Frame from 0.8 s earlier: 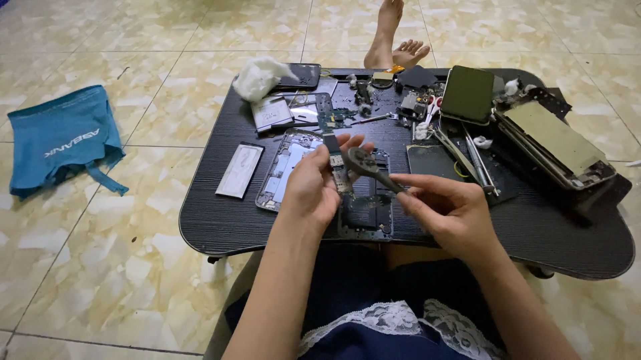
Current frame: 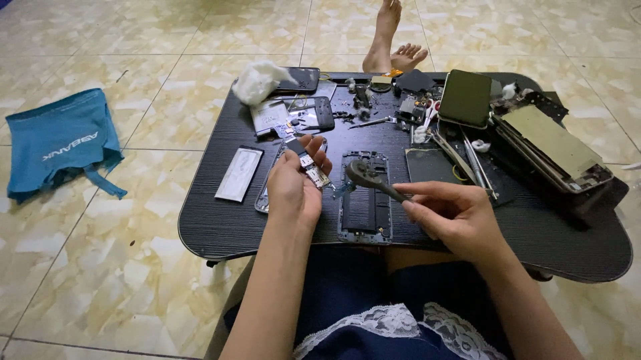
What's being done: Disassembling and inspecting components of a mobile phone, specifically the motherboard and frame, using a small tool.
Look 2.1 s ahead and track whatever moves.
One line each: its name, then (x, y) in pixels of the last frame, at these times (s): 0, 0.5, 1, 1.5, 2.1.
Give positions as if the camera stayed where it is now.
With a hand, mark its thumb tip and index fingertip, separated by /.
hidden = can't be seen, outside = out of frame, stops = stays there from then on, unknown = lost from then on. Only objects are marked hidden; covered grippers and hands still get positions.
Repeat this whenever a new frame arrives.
phone motherboard: (303, 157) (305, 159) (304, 158) (304, 158) (321, 153)
small dark gray brush: (381, 185) (379, 189) (379, 190) (380, 187) (421, 151)
left hand: (282, 152)/(305, 136) (283, 153)/(304, 137) (282, 153)/(305, 137) (282, 153)/(304, 138) (314, 123)/(319, 131)
right hand: (411, 209)/(400, 185) (407, 212)/(397, 189) (407, 212)/(397, 189) (408, 210)/(399, 188) (440, 179)/(434, 153)

